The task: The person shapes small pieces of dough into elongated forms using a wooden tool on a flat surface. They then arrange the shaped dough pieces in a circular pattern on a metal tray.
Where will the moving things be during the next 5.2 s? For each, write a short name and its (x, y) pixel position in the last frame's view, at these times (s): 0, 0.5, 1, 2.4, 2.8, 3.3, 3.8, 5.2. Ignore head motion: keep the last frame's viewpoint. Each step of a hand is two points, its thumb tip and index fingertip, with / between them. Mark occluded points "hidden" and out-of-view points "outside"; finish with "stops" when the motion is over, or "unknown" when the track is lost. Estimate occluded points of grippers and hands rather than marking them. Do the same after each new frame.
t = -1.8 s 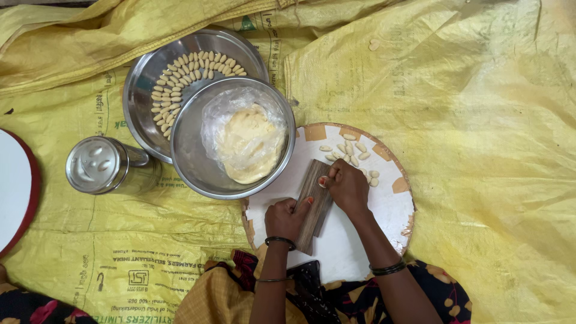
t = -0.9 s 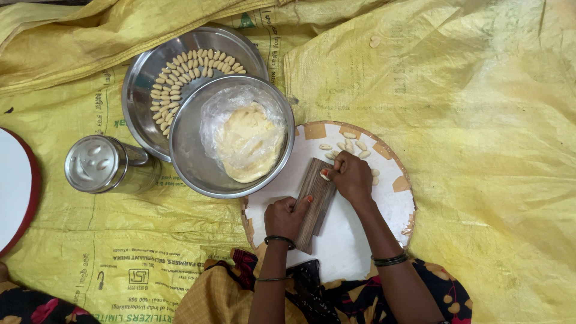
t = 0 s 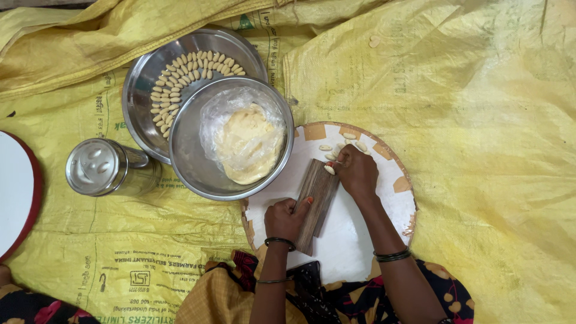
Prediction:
small dough piece: hidden hidden (377, 170) (311, 184) (310, 186) (311, 183) (313, 183) (317, 174)
right hand: (329, 164)/(342, 163) (336, 164)/(334, 164) (376, 167)/(378, 163) (307, 187)/(310, 185) (307, 189)/(312, 187) (307, 187)/(322, 185) (310, 180)/(326, 180) (315, 169)/(331, 170)

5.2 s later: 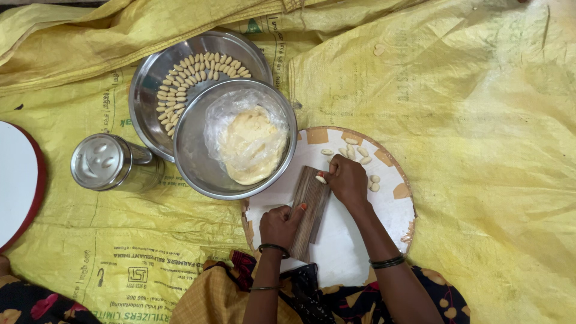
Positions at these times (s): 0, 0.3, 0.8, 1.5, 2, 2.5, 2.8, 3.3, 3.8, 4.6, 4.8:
small dough piece: (320, 179) (323, 176) (324, 174) (335, 166) (335, 166) hidden hidden hidden hidden hidden hidden
small dough piece: (374, 179) (374, 179) (374, 179) (374, 179) (374, 176) (319, 185) (313, 191) (313, 190) (313, 187) (317, 184) (319, 185)
right hand: (319, 174)/(335, 176) (323, 169)/(330, 169) (323, 180)/(328, 171) (378, 178)/(383, 168) (381, 172)/(373, 175) (318, 188)/(318, 183) (309, 193)/(312, 192) (309, 191)/(320, 189) (311, 186)/(325, 186) (314, 179)/(330, 181) (315, 181)/(332, 182)

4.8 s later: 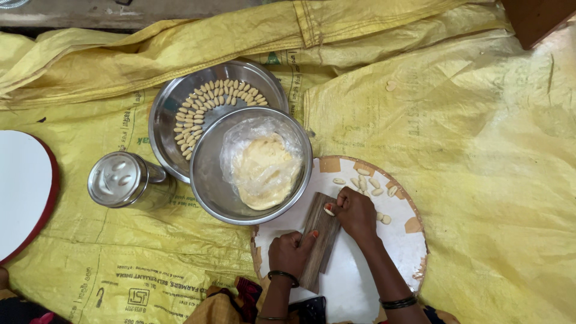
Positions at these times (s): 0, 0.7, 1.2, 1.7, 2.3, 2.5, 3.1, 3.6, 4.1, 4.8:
small dough piece: (329, 211) (333, 204) (334, 200) (342, 190) (346, 194) (346, 194) hidden hidden hidden hidden
small dough piece: (379, 217) (379, 217) (379, 217) (379, 217) (379, 217) (381, 213) (330, 215) (323, 222) (323, 220) (325, 217)
right hand: (326, 207)/(343, 209) (333, 198)/(345, 199) (341, 196)/(338, 193) (342, 196)/(347, 190) (380, 209)/(382, 199) (374, 221)/(378, 210) (329, 217)/(328, 212) (319, 223)/(323, 220) (318, 224)/(331, 219) (321, 217)/(339, 220)

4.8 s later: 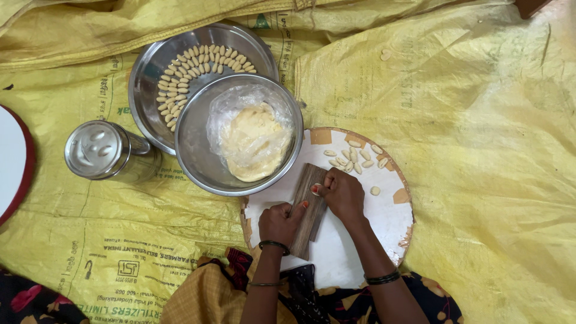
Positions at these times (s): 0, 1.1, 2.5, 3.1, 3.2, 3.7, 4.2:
small dough piece: (316, 188) (320, 183) (325, 172) (322, 164) stops
small dough piece: (375, 191) (375, 191) (375, 191) (375, 191) (376, 186) (348, 185) (317, 190)
right hand: (312, 188)/(330, 191) (316, 181)/(335, 185) (323, 181)/(330, 168) (368, 181)/(370, 170) (372, 192)/(376, 180) (345, 191)/(344, 182) (313, 193)/(315, 187)

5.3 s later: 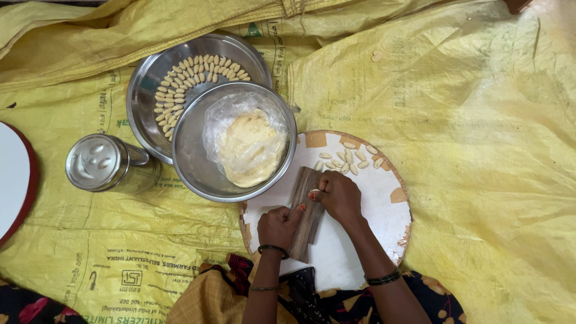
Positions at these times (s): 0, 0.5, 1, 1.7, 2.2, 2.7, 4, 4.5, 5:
steel bowl with plastic-wrapped dough: (234, 141) (234, 141) (234, 141) (234, 141) (234, 141) (234, 141) (234, 141) (234, 141) (232, 154)
small dough piece: (314, 193) (314, 192) (315, 190) (317, 186) (318, 184) (319, 181) (329, 177) (348, 163) (326, 157)
left hand: (303, 206)/(289, 228) (303, 207)/(291, 227) (303, 206)/(289, 228) (303, 207)/(290, 226) (302, 207)/(290, 228) (302, 208)/(290, 227) (295, 209)/(286, 232) (270, 197)/(265, 197) (238, 200)/(234, 201)
right hand: (310, 197)/(327, 194) (309, 191)/(329, 193) (311, 188)/(330, 190) (313, 183)/(331, 186) (316, 180)/(331, 183) (317, 176)/(333, 177) (331, 184)/(333, 178) (353, 168)/(350, 161) (330, 163)/(328, 158)

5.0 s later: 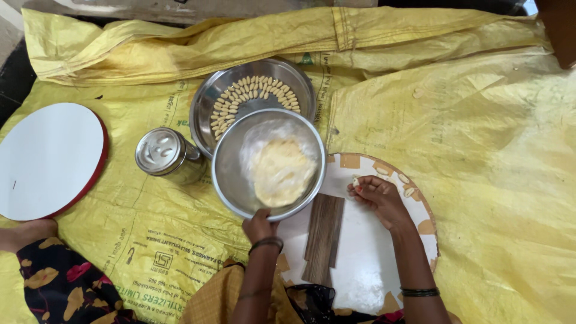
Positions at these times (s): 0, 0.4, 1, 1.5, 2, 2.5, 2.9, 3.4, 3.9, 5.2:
steel bowl with plastic-wrapped dough: (269, 165) (220, 227) (212, 235) stops
round steel tray with rings of shaped dough: (254, 112) (254, 112) (254, 112) (254, 110) (273, 122) (306, 149) (306, 150) (290, 148) (277, 144) (267, 143)
small dough piece: (356, 182) (359, 180) (372, 176) (379, 171) (381, 169) (389, 168) (395, 168) (392, 168) (323, 174) (297, 177)
left hand: (267, 208)/(263, 209) (233, 268)/(232, 270) (271, 189)/(269, 184) (261, 153)/(266, 158) (274, 174)/(275, 174) (290, 211)/(290, 213) (292, 212)/(300, 226) (295, 212)/(295, 223) (296, 212)/(294, 224) (296, 212)/(297, 219)
right hand: (359, 188)/(358, 183) (363, 186)/(362, 181) (373, 180)/(368, 173) (378, 175)/(374, 169) (379, 173)/(376, 167) (389, 173)/(387, 166) (398, 172)/(395, 167) (397, 174)/(394, 164) (328, 179)/(322, 169) (299, 174)/(298, 172)

